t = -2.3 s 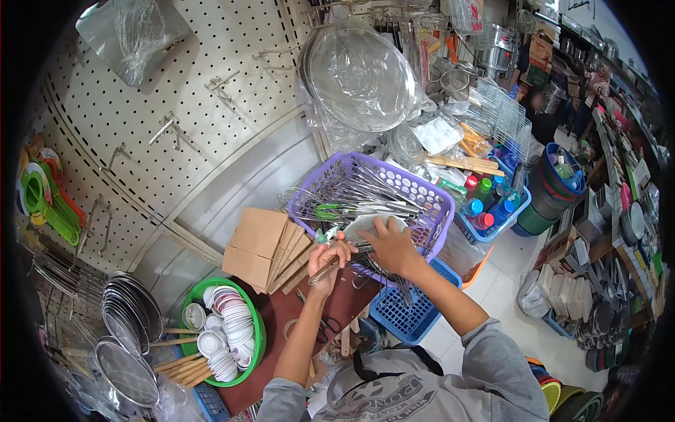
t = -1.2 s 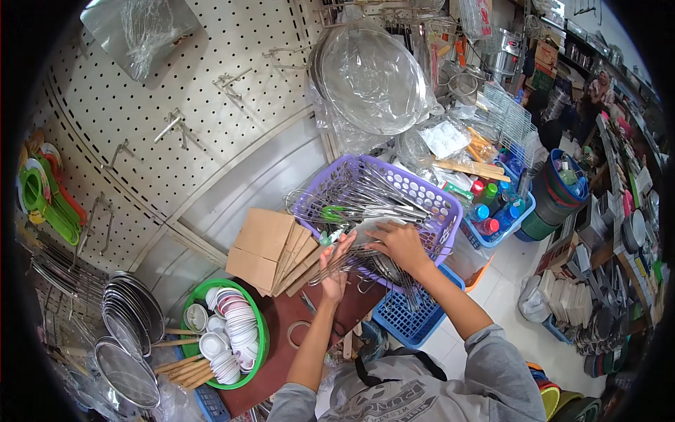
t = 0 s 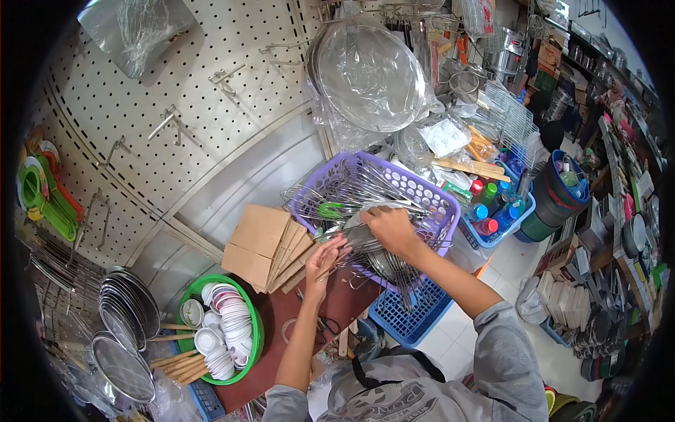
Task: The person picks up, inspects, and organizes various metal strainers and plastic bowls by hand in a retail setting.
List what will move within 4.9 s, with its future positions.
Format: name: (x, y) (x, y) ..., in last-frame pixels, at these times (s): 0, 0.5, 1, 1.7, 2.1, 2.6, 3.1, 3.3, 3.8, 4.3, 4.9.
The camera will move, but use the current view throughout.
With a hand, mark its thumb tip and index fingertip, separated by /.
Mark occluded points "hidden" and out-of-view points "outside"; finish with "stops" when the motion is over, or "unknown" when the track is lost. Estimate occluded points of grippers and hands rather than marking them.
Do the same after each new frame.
large metal mesh strainer: (373, 228) (375, 220) (373, 221) (371, 205) (358, 207) (325, 237) (284, 302) (271, 308) (247, 348) (231, 396) (219, 415)
left hand: (336, 250)/(337, 237) (348, 249)/(352, 228) (348, 248)/(357, 238) (326, 243)/(332, 229) (288, 232)/(292, 220) (257, 252)/(253, 222) (244, 294)/(230, 255) (227, 295)/(227, 279) (196, 342)/(199, 337) (183, 399)/(181, 393) (177, 417)/(174, 411)
right hand: (374, 226)/(366, 216) (374, 237)/(366, 228) (389, 228)/(375, 209) (405, 200)/(388, 182) (387, 175)/(379, 164) (351, 205)/(339, 190) (317, 286)/(290, 247) (301, 292)/(268, 259) (238, 328)/(226, 313) (211, 379)/(199, 371) (168, 411)/(163, 404)

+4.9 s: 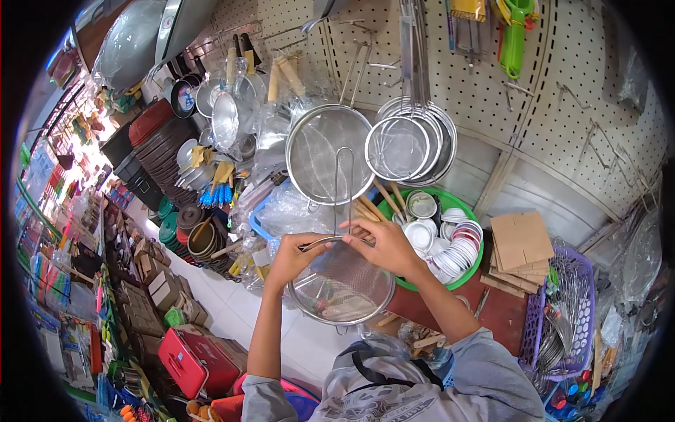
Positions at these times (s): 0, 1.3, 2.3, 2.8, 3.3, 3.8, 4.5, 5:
large metal mesh strainer: (341, 280) (326, 153) (339, 161) (338, 158) (331, 155) stops
left hand: (329, 246)/(331, 238) (344, 63)/(348, 52) (353, 76)/(354, 62) (345, 82)/(342, 64) (383, 169)/(381, 166) (494, 296)/(494, 293) (560, 326)/(559, 321) (568, 317)/(561, 317)
right hand: (347, 239)/(345, 228) (340, 77)/(368, 44) (352, 92)/(363, 59) (348, 110)/(358, 75) (375, 174)/(373, 144) (488, 302)/(501, 278) (556, 363)/(564, 352) (559, 342)/(574, 326)

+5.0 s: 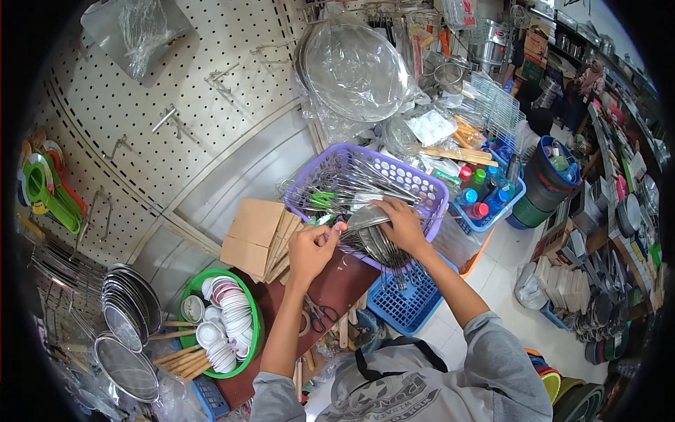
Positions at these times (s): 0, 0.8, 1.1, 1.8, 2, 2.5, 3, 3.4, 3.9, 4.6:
large metal mesh strainer: (374, 216) (375, 210) (372, 205) (379, 197) (377, 205) (332, 254) (270, 304) (241, 350) (225, 406) (173, 419)
left hand: (337, 229)/(333, 237) (351, 237)/(348, 218) (335, 238)/(336, 224) (337, 202)/(338, 190) (327, 186)/(333, 181) (290, 249)/(288, 215) (232, 298)/(222, 278) (208, 352)/(200, 343) (197, 411)/(194, 405) (143, 408)/(135, 397)
right hand: (384, 226)/(374, 203) (390, 211)/(373, 201) (387, 205)/(371, 195) (370, 173)/(364, 165) (370, 162)/(368, 157) (353, 212)/(338, 201) (277, 267)/(261, 253) (233, 320)/(219, 312) (173, 384)/(167, 378) (114, 385)/(100, 361)

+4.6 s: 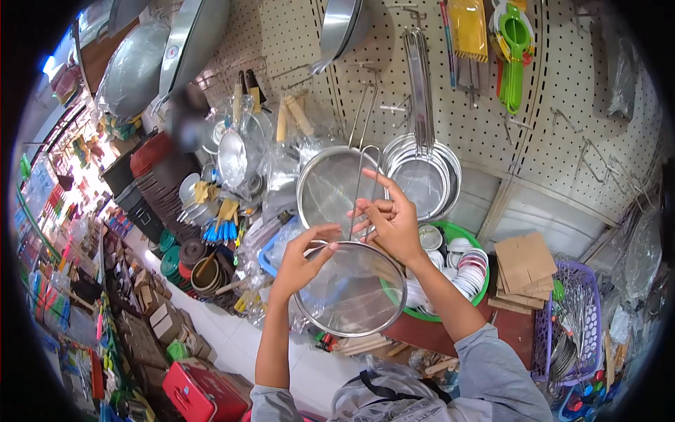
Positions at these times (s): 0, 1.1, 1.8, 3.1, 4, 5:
large metal mesh strainer: (350, 288) (344, 197) (350, 199) (343, 194) stops
left hand: (334, 245)/(338, 228) (351, 102)/(356, 95) (359, 102)/(361, 92) (393, 183)/(396, 183) (550, 328)/(552, 326) (573, 350)/(583, 345)
right hand: (359, 204)/(366, 171) (353, 107)/(376, 85) (366, 117)/(376, 91) (392, 191)/(396, 174) (548, 340)/(552, 327) (578, 379)/(582, 372)

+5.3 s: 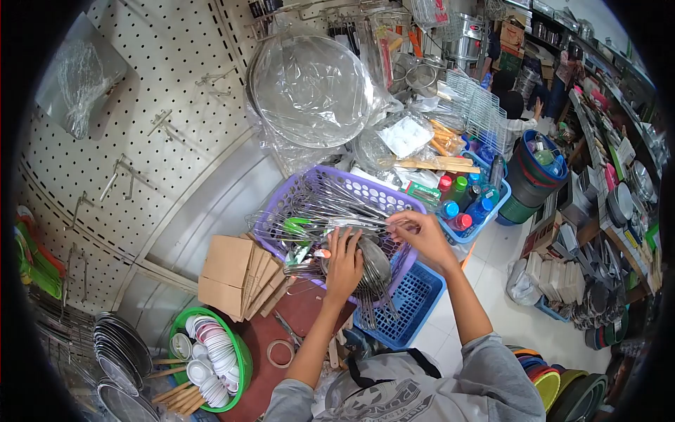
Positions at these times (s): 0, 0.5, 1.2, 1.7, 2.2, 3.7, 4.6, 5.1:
medium metal mesh strainer: hidden (366, 240) (369, 230) (370, 225) (375, 223) (252, 333) (228, 420) outside
left hand: (358, 251)/(359, 233) (353, 250)/(355, 244) (348, 252)/(351, 251) (368, 255)/(350, 240) (367, 254)/(345, 225) (208, 334)/(208, 323) outside outside
right hand: (393, 233)/(387, 223) (366, 251)/(367, 225) (385, 231)/(384, 211) (393, 226)/(386, 207) (398, 223)/(391, 204) (248, 327)/(238, 309) (163, 421)/(157, 416) outside

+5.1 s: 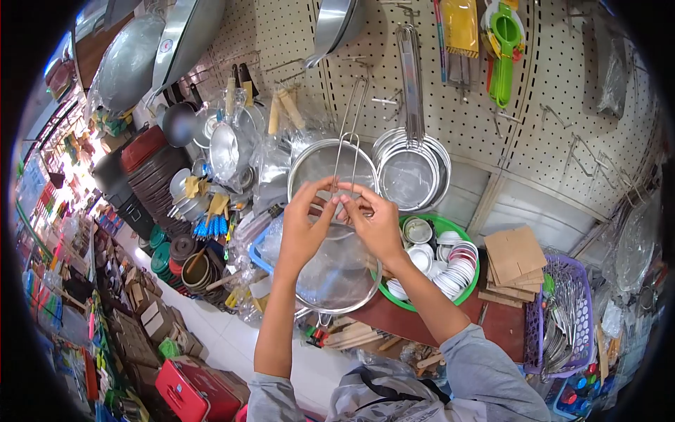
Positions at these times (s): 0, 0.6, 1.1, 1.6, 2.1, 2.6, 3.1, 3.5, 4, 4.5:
medium metal mesh strainer: (333, 268) (334, 183) (343, 174) (342, 177) (342, 186) (342, 184) (337, 181) stops
left hand: (336, 201)/(334, 178) (337, 113)/(341, 97) (344, 109)/(347, 88) (342, 111)/(346, 89) (343, 120)/(347, 99) (346, 129)/(342, 110) (413, 187)/(416, 180) (506, 271)/(511, 265) (557, 331)/(561, 329) (566, 344)/(570, 337)
right hand: (340, 198)/(340, 183) (343, 118)/(367, 87) (354, 110)/(372, 80) (350, 109)/(368, 85) (351, 120)/(368, 93) (354, 135)/(369, 102) (415, 197)/(417, 168) (511, 283)/(513, 263) (563, 336)/(565, 327) (569, 347)/(571, 340)

